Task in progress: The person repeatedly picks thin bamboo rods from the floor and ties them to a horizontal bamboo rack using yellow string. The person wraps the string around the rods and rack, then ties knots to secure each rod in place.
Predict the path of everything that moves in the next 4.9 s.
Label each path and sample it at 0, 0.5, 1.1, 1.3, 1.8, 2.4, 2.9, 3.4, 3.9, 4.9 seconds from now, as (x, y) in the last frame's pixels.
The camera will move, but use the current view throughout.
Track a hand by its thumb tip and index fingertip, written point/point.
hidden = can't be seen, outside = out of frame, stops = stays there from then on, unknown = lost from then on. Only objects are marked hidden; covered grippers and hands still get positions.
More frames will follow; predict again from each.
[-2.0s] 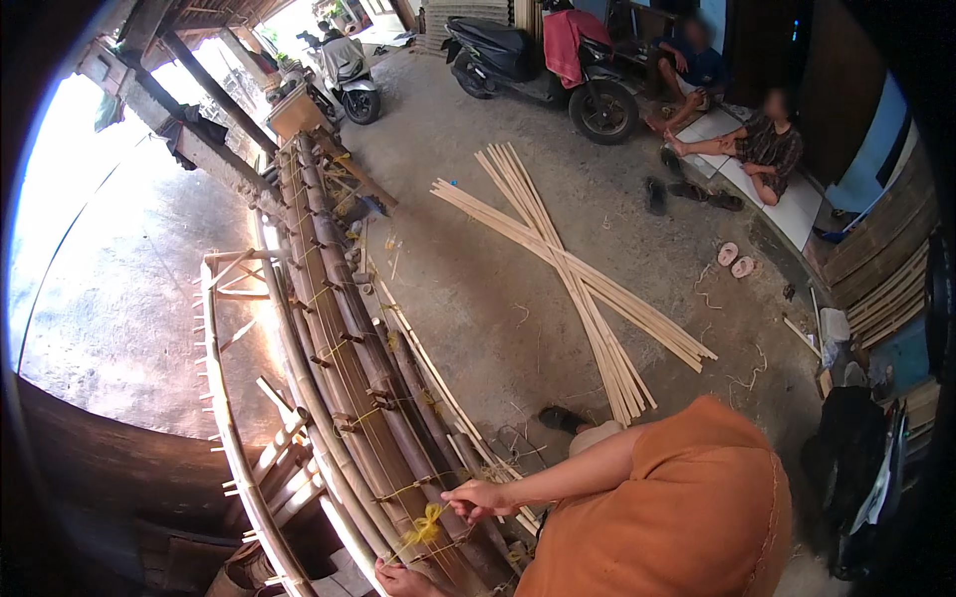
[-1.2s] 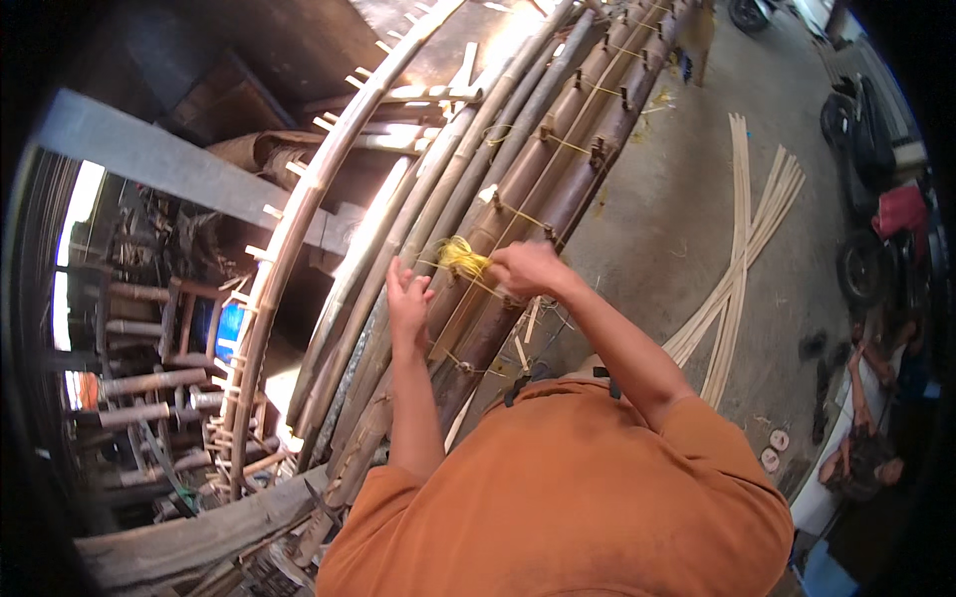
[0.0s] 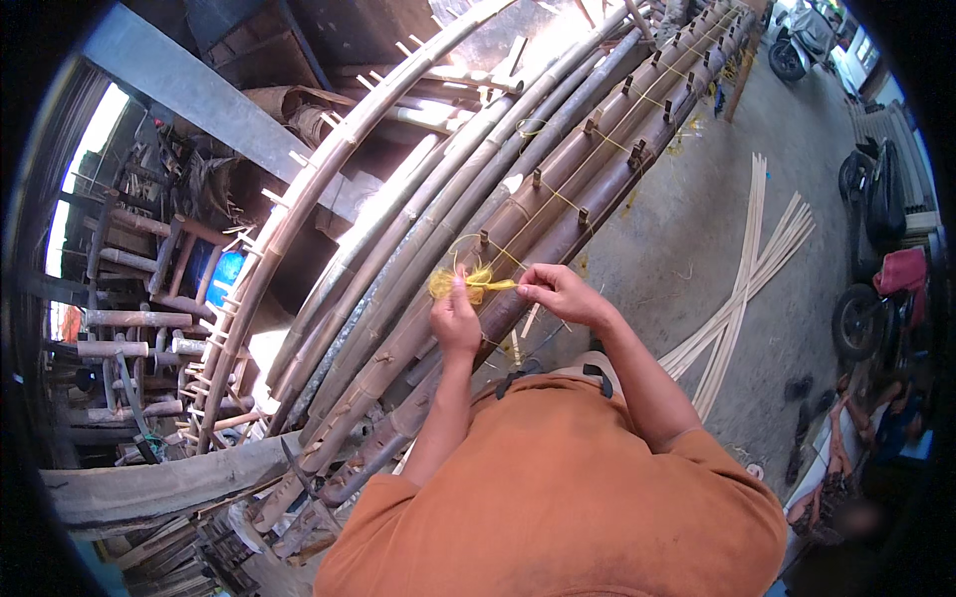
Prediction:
thin bamboo strip: hidden hidden hidden hidden hidden hidden hidden hidden (734, 289) (801, 74)
yellow string bundle: hidden hidden hidden hidden (386, 347) (434, 232) hidden hidden hidden hidden
left hand: (455, 277)/(465, 271) (434, 274)/(462, 280) (453, 324)/(449, 318) (462, 319)/(456, 316) (450, 313)/(455, 316) (411, 261)/(410, 265) (549, 210)/(547, 197) (706, 347)/(701, 328) (715, 346)/(706, 326) (738, 144)/(731, 142)
right hand: (521, 289)/(524, 293) (510, 291)/(516, 291) (527, 365)/(528, 354) (524, 317)/(508, 323) (388, 273)/(412, 291) (477, 390)/(491, 388) (625, 331)/(624, 329) (710, 305)/(709, 310) (713, 314)/(718, 319) (789, 82)/(788, 81)

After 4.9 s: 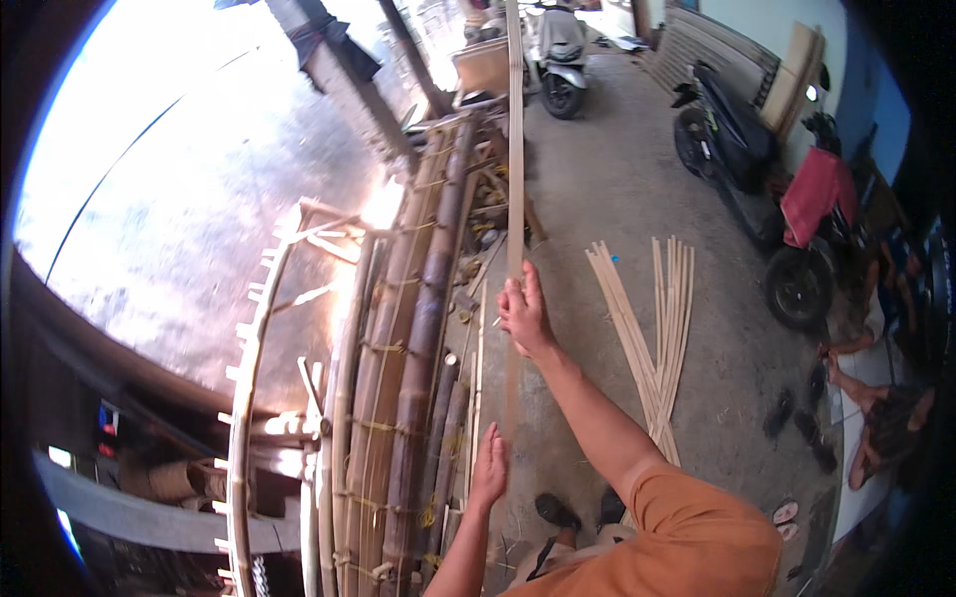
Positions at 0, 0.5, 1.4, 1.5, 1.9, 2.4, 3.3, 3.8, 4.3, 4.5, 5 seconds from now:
thin bamboo strip: (515, 254) (379, 404) (411, 228) (411, 228) (414, 219) (423, 214) (426, 209) (437, 196) (437, 196) (437, 196) (435, 181)
yellow string bundle: hidden hidden hidden hidden hidden hidden (432, 180) (396, 193) (382, 183) hidden hidden
left hand: (497, 442)/(495, 430) (356, 588)/(358, 583) (427, 239)/(418, 244) (429, 231)/(421, 236) (435, 179)/(427, 184) (435, 177)/(432, 178) (439, 163)/(440, 168) (399, 169)/(405, 174) (403, 180)/(404, 187) (411, 175)/(409, 183) (453, 150)/(451, 154)
right hand: (510, 284)/(515, 268) (364, 456)/(374, 435) (499, 217)/(497, 221) (491, 203)/(489, 206) (443, 174)/(447, 175) (479, 174)/(481, 178) (400, 156)/(411, 164) (464, 154)/(477, 156) (474, 163)/(482, 166) (478, 156)/(479, 160) (406, 110)/(415, 116)

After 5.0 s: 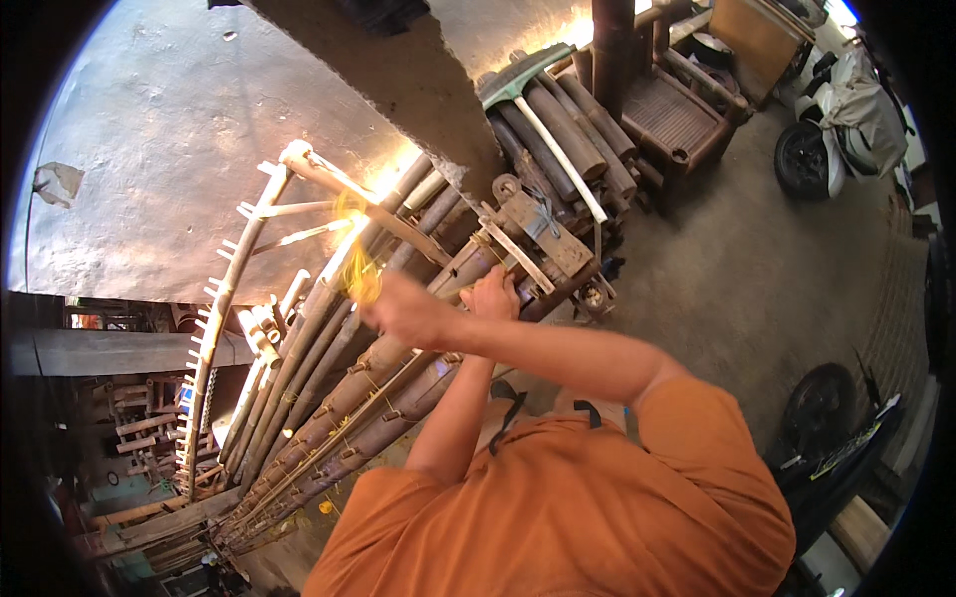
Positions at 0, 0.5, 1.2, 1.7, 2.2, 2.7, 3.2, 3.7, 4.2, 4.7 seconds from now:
thin bamboo strip: (400, 382) (401, 380) (410, 368) (329, 444) (334, 435) (352, 427) (325, 445) (331, 440) (331, 440) (311, 452)
yellow string bundle: (358, 273) (403, 293) (488, 176) hidden hidden hidden hidden hidden hidden hidden
yellow string bundle: hidden hidden hidden (381, 379) (390, 467) (448, 447) hidden hidden hidden hidden
yellow string bundle: hidden hidden hidden hidden hidden hidden (307, 432) (350, 484) hidden hidden
left hand: (513, 279)/(507, 278) (504, 274)/(507, 276) (410, 244)/(401, 237) (392, 392)/(387, 381) (383, 386)/(390, 384) (344, 338)/(344, 327) (347, 421)/(352, 413) (322, 410)/(332, 405) (303, 406)/(304, 401) (317, 447)/(325, 444)
right hand: (367, 308)/(386, 327) (468, 265)/(500, 285) (505, 365)/(510, 359) (345, 403)/(346, 409) (390, 450)/(412, 449) (392, 473)/(390, 460) (298, 401)/(319, 396) (356, 481)/(374, 481) (340, 495)/(339, 488) (283, 431)/(296, 431)

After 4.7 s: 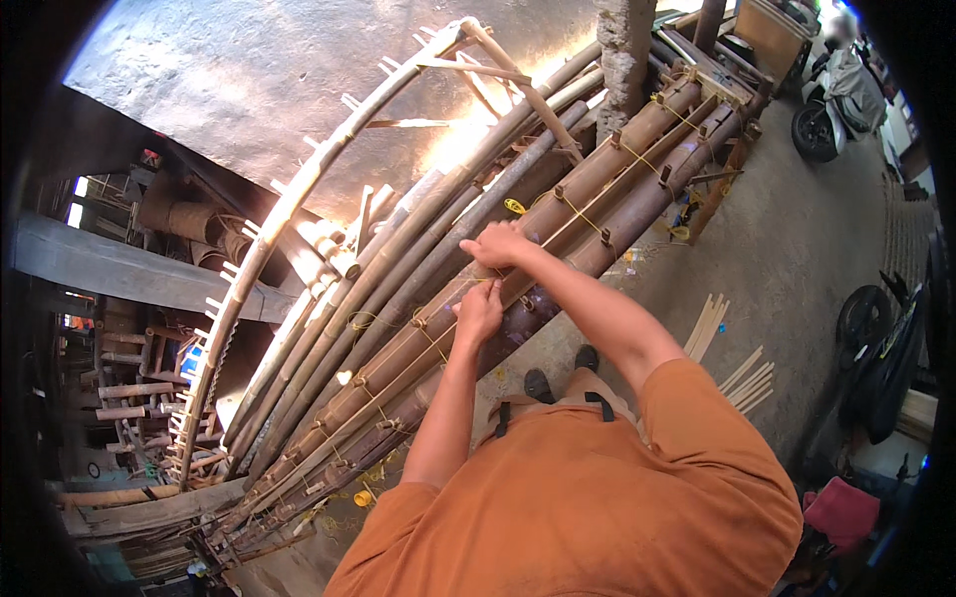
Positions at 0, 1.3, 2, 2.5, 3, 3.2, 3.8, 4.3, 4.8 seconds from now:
thin bamboo strip: (448, 328) (400, 361) (413, 360) (395, 380) (395, 381) (397, 379) (365, 408) (367, 411) (359, 415)
yellow string bundle: hidden (283, 275) (449, 435) hidden hidden hidden hidden hidden hidden
yellow string bundle: hidden hidden hidden hidden (268, 344) (374, 464) hidden hidden hidden
yellow string bundle: hidden hidden hidden hidden hidden hidden hidden (219, 498) (384, 550)
left hand: (498, 282)/(499, 287) (432, 341)/(431, 333) (392, 282)/(401, 286) (381, 395)/(377, 385) (376, 396)/(383, 390) (371, 393)/(380, 389) (324, 396)/(323, 389) (348, 436)/(346, 432) (337, 436)/(342, 433)
right hand: (457, 245)/(470, 254) (377, 310)/(391, 307) (455, 416)/(472, 419) (421, 418)/(411, 425) (342, 409)/(354, 408) (388, 463)/(409, 464) (368, 491)/(367, 490) (230, 506)/(241, 500) (333, 487)/(351, 488)

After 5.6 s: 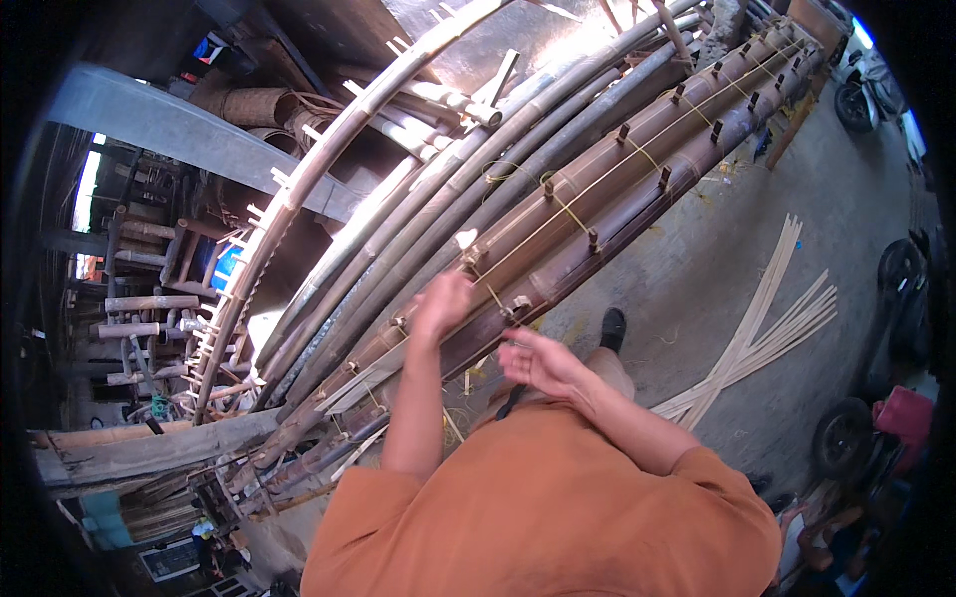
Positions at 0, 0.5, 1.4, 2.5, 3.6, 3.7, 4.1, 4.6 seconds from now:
thin bamboo strip: (538, 233) (553, 219) (585, 183) (466, 294) (472, 284) (472, 284) (435, 318) (443, 317)
yellow string bundle: hidden hidden hidden hidden (408, 417) (440, 384) hidden hidden
left hand: (468, 273)/(462, 270) (480, 276)/(484, 277) (420, 209)/(424, 211) (419, 345)/(415, 334) (386, 270)/(389, 267) (387, 273)/(387, 268) (376, 379)/(374, 373) (368, 371)/(372, 369)
right hand: (507, 351)/(503, 356) (426, 238)/(445, 251) (604, 335)/(589, 348) (467, 365)/(450, 369) (426, 405)/(441, 411) (455, 388)/(450, 392) (416, 398)/(402, 403) (319, 360)/(340, 364)

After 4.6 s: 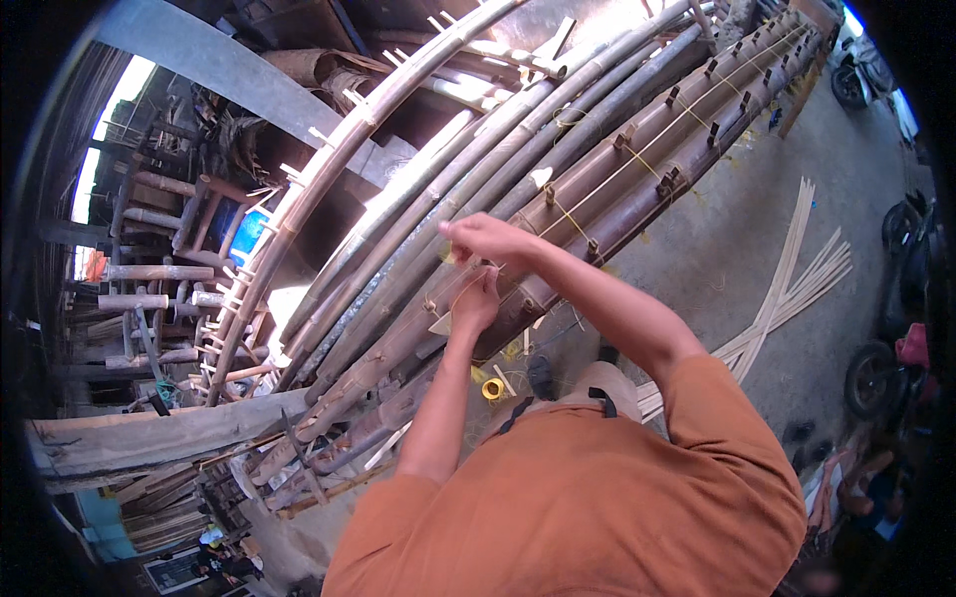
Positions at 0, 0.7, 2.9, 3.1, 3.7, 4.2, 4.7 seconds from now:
yellow string bundle: (451, 254) (473, 250) hidden hidden hidden hidden hidden
left hand: (492, 271)/(489, 275) (460, 225)/(456, 228) (403, 242)/(403, 239) (462, 210)/(463, 207) (760, 216)/(754, 208) (725, 352)/(725, 345) (749, 355)/(751, 346)
right hand: (451, 239)/(468, 253) (521, 359)/(528, 350) (579, 311)/(579, 308) (605, 326)/(608, 327) (732, 342)/(723, 349) (723, 366)/(717, 370) (742, 360)/(744, 362)

